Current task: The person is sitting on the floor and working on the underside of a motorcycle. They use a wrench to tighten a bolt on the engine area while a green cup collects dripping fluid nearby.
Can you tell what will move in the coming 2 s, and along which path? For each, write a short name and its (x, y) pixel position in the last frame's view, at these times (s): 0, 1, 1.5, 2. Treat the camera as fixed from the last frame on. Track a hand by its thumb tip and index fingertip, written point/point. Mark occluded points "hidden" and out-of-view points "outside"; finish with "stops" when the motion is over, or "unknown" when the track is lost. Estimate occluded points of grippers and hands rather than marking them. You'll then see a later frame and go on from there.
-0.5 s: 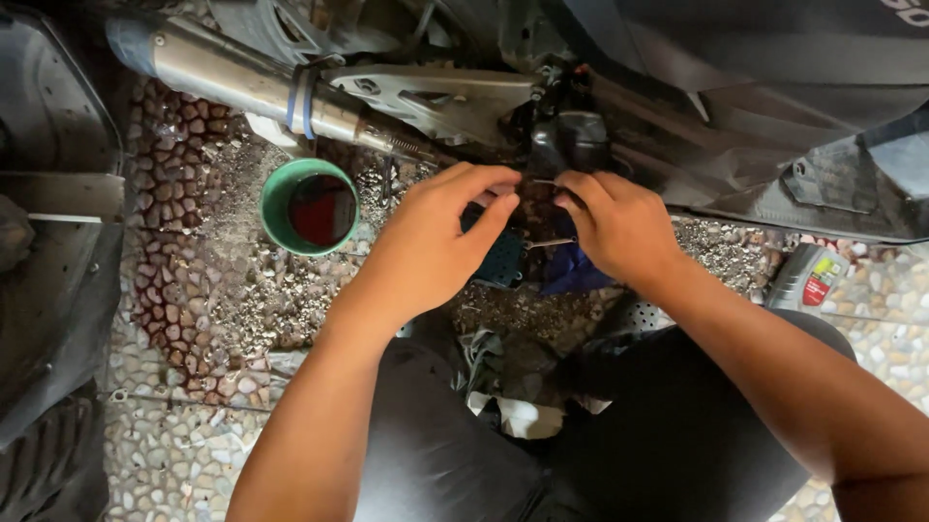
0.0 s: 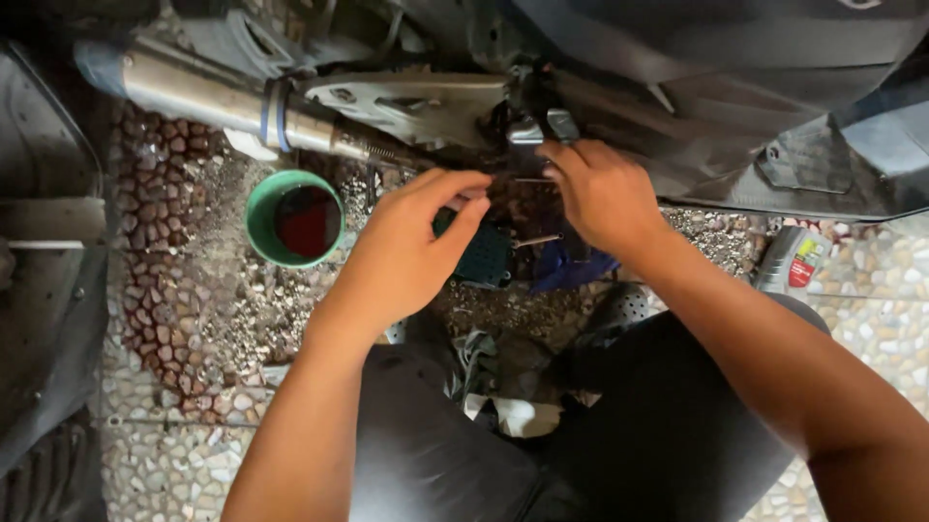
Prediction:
metal wrench: (534, 180) (514, 182) (519, 181) (510, 198)
right hand: (547, 179)/(544, 153) (537, 207)/(537, 185) (536, 205)/(530, 177) (523, 241)/(520, 218)

